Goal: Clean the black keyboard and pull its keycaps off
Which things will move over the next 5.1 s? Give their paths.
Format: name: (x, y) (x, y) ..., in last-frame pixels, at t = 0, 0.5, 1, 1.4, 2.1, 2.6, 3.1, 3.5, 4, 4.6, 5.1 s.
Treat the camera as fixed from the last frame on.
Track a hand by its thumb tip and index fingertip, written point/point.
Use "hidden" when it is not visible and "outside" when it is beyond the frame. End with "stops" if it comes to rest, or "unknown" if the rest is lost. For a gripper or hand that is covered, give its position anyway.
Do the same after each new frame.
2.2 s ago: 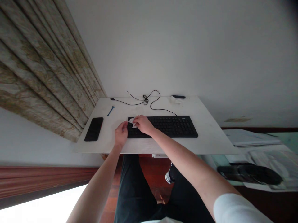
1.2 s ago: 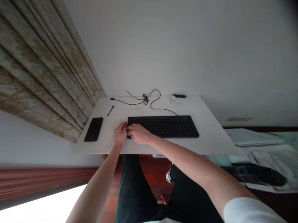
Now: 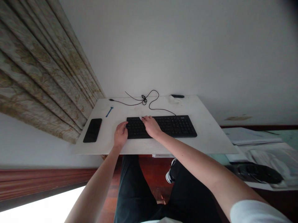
white cleaning wipe: (141, 118) (147, 118) (144, 125) (147, 121) (147, 127) (168, 119) (168, 119) (154, 128) (168, 121) (186, 119) (182, 124)
left hand: (125, 128)/(128, 123) (131, 132)/(136, 126) (132, 132)/(137, 127) (136, 131)/(139, 126) (142, 131)/(144, 125) (143, 130)/(144, 125) (145, 130)/(147, 125) (151, 131)/(152, 126) (153, 132)/(154, 127) (157, 133)/(160, 128) (160, 133)/(162, 127)
right hand: (145, 123)/(140, 120) (151, 122)/(148, 121) (148, 130)/(144, 131) (151, 128)/(146, 124) (154, 134)/(146, 130) (173, 123)/(168, 121) (174, 125)/(167, 122) (157, 137)/(150, 134) (173, 130)/(165, 126) (193, 127)/(185, 121) (189, 132)/(180, 128)

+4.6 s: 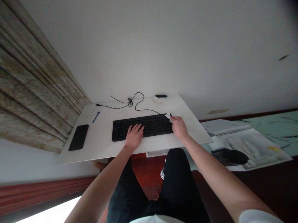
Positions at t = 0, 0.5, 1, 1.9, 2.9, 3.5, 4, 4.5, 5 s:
white cleaning wipe: (168, 116) (165, 122) (149, 128) (136, 127) (117, 129) (120, 126) (115, 121) (124, 121) (140, 118)
left hand: (142, 133)/(145, 127) (145, 132)/(146, 127) (145, 132)/(147, 127) (112, 134)/(115, 128) (108, 131)/(110, 127) (111, 131)/(113, 127) stops
right hand: (174, 123)/(168, 119) (171, 129)/(163, 125) (153, 137)/(146, 132) (138, 137)/(131, 132) (118, 129)/(114, 124) (122, 127)/(118, 124) (112, 131)/(115, 124) (123, 131)/(124, 123) (137, 128)/(139, 120)

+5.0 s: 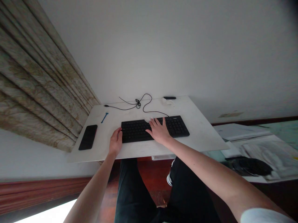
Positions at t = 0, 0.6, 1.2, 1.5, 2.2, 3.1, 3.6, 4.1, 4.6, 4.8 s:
white cleaning wipe: (149, 120) (170, 117) (175, 119) (168, 119) (160, 123) (128, 126) (124, 137) (135, 134) (123, 134) (128, 133)
right hand: (146, 130)/(148, 122) (167, 125)/(170, 119) (172, 127)/(174, 121) (164, 126)/(166, 121) (159, 129)/(154, 122) (128, 132)/(122, 130) (125, 140)/(123, 141) (137, 138)/(137, 137) (123, 135)/(122, 135) (129, 135)/(128, 135)

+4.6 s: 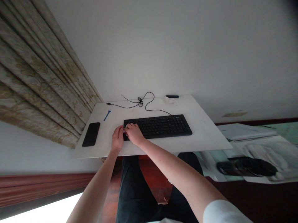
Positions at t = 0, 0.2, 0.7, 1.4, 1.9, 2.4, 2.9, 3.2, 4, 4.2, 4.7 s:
white cleaning wipe: (125, 131) (131, 131) (150, 129) (189, 126) (186, 128) (162, 130) (131, 131) (124, 130) (159, 128) (165, 128) (179, 126)
right hand: (125, 132)/(125, 133) (132, 133)/(131, 133) (153, 131)/(152, 132) (194, 130)/(191, 128) (189, 132)/(187, 131) (161, 135)/(159, 135) (130, 140)/(129, 138) (123, 138)/(121, 138) (161, 134)/(160, 134) (168, 134)/(166, 134) (182, 132)/(180, 131)

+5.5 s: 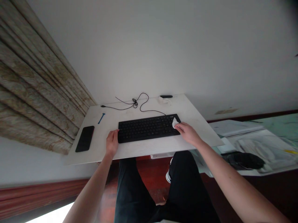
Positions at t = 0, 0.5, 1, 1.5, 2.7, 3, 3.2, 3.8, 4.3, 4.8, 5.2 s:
white cleaning wipe: (175, 123) (167, 123) (159, 124) (142, 127) (127, 130) (133, 128) (141, 127) (169, 125) (185, 123) (121, 127) (123, 127)
right hand: (176, 128)/(174, 129) (169, 127)/(167, 129) (160, 129)/(159, 132) (143, 133)/(143, 135) (130, 137)/(129, 138) (136, 136)/(135, 137) (144, 134)/(143, 136) (173, 130)/(171, 132) (186, 126)/(184, 127) (123, 132)/(123, 134) (126, 131)/(126, 133)

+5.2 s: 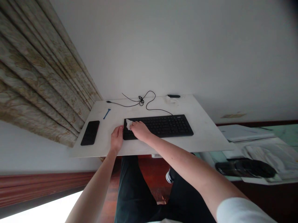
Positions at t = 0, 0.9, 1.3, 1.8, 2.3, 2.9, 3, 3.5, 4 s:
white cleaning wipe: (129, 124) (158, 121) (178, 119) (185, 114) (124, 122) (152, 118) (159, 118) (187, 119) (174, 125)
left hand: (121, 128)/(124, 127) (121, 128)/(124, 127) (121, 128)/(124, 127) (122, 128)/(125, 127) (122, 129)/(123, 126) (126, 131)/(128, 125) (128, 131)/(129, 126) (130, 133)/(132, 127) (148, 140)/(147, 128)
right hand: (132, 128)/(132, 130) (163, 127)/(161, 128) (182, 125)/(181, 127) (186, 117)/(184, 118) (125, 128)/(125, 128) (157, 125)/(153, 123) (163, 126)/(159, 122) (192, 126)/(191, 126) (177, 129)/(174, 132)

